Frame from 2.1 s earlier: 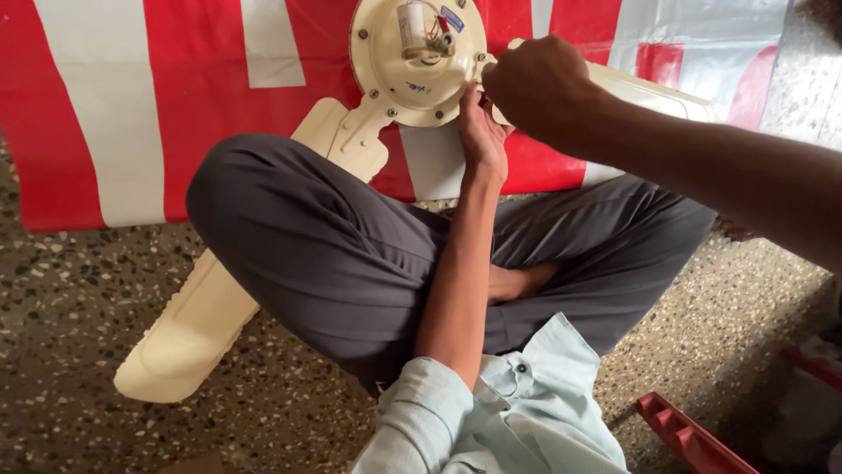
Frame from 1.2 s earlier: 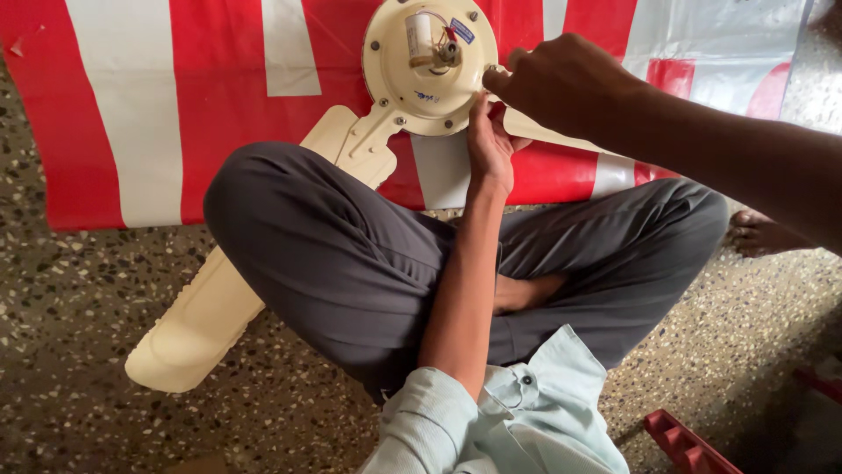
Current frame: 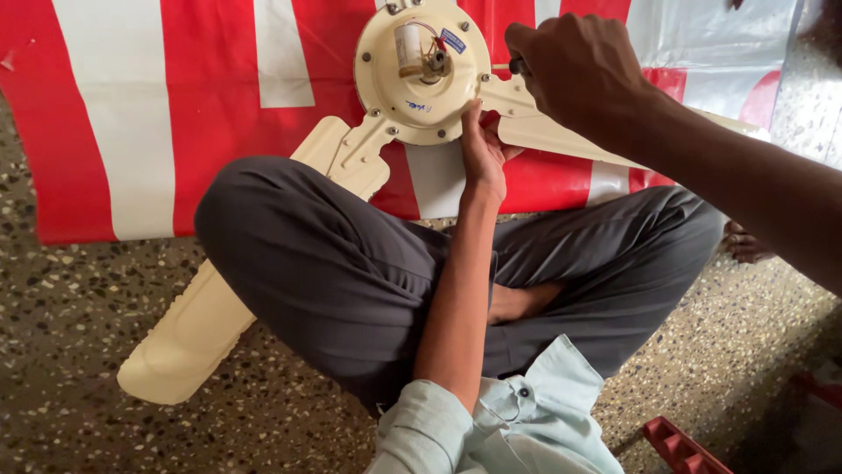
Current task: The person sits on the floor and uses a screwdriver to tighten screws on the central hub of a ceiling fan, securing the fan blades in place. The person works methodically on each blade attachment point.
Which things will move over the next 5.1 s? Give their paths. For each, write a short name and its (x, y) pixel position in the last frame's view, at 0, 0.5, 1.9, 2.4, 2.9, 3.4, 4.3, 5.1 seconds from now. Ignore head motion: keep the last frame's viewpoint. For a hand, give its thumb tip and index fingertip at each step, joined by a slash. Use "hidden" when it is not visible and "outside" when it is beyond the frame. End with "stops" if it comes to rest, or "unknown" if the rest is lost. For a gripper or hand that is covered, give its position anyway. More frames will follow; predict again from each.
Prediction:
left hand: (473, 104)/(497, 96) (477, 92)/(496, 82) (480, 84)/(495, 71) (480, 85)/(497, 71) (482, 82)/(496, 71) (482, 83)/(499, 69) (481, 86)/(496, 72) (484, 98)/(498, 89)
right hand: (529, 70)/(537, 54) (525, 73)/(532, 61) (529, 88)/(535, 51) (520, 78)/(541, 48) (512, 78)/(554, 72) (512, 80)/(551, 60) (525, 86)/(508, 59) (521, 76)/(510, 54)

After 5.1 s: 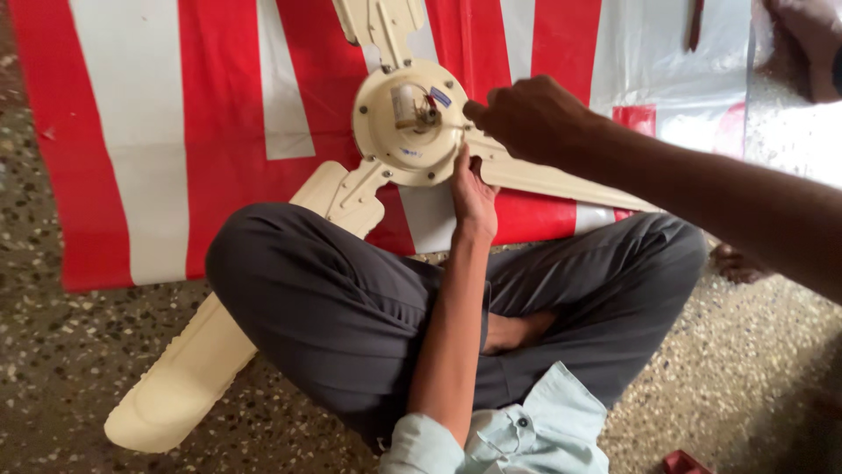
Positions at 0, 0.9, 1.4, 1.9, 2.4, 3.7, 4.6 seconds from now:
left hand: (463, 146)/(477, 136) (580, 423)/(624, 413) (578, 442)/(613, 424) (567, 341)/(596, 323) (463, 164)/(468, 156) (452, 135)/(461, 125) (452, 135)/(462, 128)
right hand: (490, 127)/(478, 109) (490, 135)/(478, 116) (489, 135)/(482, 116) (500, 127)/(488, 110) (503, 129)/(495, 109) (503, 125)/(489, 108) (501, 132)/(481, 111)

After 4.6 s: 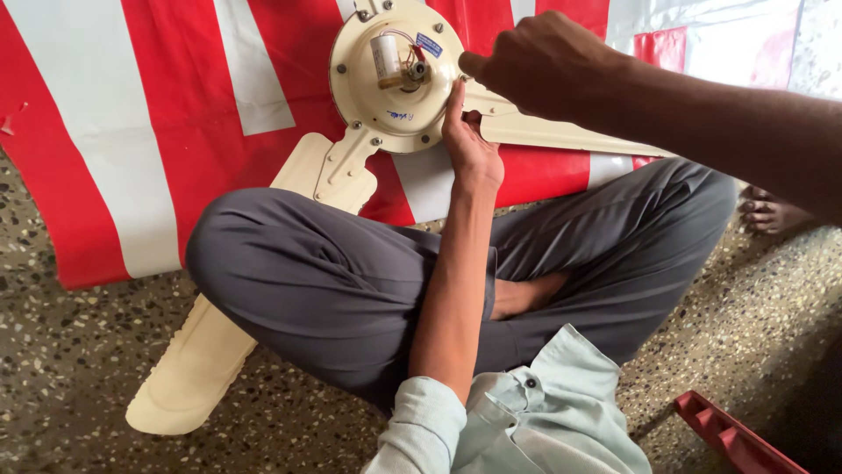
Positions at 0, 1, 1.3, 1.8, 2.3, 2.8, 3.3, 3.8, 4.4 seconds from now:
right hand: (509, 82)/(486, 59) (518, 93)/(479, 62) (502, 84)/(487, 63) (492, 77)/(489, 61) (492, 87)/(492, 65) (518, 71)/(478, 59) (511, 83)/(487, 66) (505, 78)/(493, 63) (498, 75)/(490, 58)

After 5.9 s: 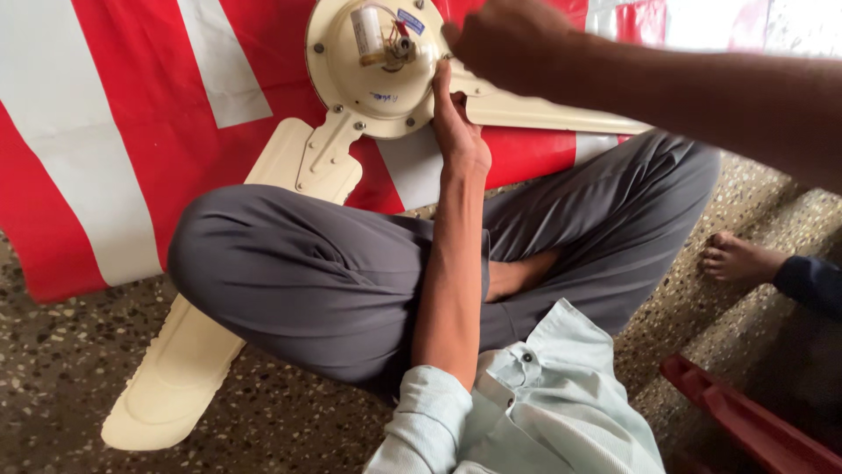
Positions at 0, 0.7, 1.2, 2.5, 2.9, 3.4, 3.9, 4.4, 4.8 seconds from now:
screwdriver with dark handle: (455, 54) (453, 55) (468, 55) (464, 49) (462, 42) (462, 36) (468, 42) (455, 40) (454, 54)
left hand: (441, 69)/(455, 62) (443, 68)/(450, 57) (443, 67)/(454, 57) (450, 62)/(434, 56) (450, 59)/(431, 56) (468, 88)/(466, 94) (453, 53)/(443, 45) (443, 52)/(450, 27) (440, 55)/(440, 60)
right hand: (472, 66)/(481, 38) (488, 57)/(472, 37) (478, 58)/(507, 59) (502, 70)/(501, 47) (503, 72)/(505, 52) (504, 67)/(511, 51) (494, 38)/(505, 25) (499, 45)/(484, 28) (466, 68)/(506, 61)

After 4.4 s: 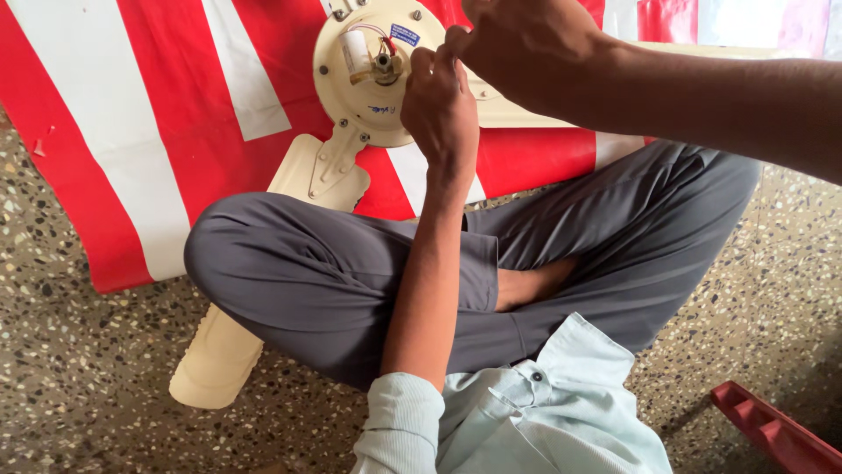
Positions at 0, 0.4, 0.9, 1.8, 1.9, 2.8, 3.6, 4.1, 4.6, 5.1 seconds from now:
screwdriver with dark handle: (460, 49) (464, 61) (468, 58) (466, 60) (460, 63) (461, 64) (463, 64) (461, 76) stops
left hand: (452, 61)/(455, 37) (453, 64)/(452, 68) (454, 62)/(455, 64) (456, 60)/(457, 59) (454, 61)/(460, 62) (455, 64)/(456, 63) (457, 63)/(459, 66) stops
right hand: (503, 50)/(488, 34) (475, 74)/(515, 64) (488, 66)/(523, 61) (481, 77)/(494, 48) (489, 73)/(481, 42) (480, 67)/(508, 45) (489, 73)/(494, 47) (493, 68)/(504, 56) (492, 71)/(492, 44) (487, 72)/(469, 49)

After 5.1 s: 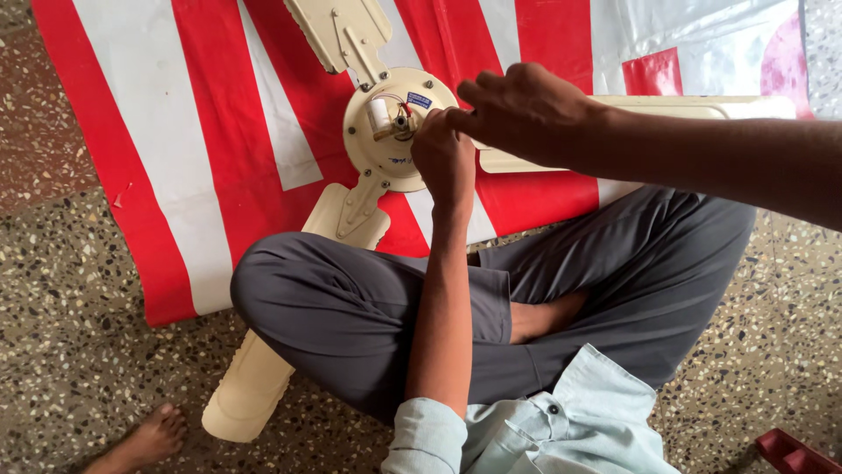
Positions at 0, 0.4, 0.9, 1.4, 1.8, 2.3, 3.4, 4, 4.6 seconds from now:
right hand: (480, 118)/(463, 102) (490, 118)/(484, 99) (495, 106)/(508, 92) (479, 120)/(464, 96) (483, 124)/(463, 99) (486, 112)/(492, 100) (484, 115)/(492, 102) (492, 117)/(505, 106) (491, 127)/(471, 94)

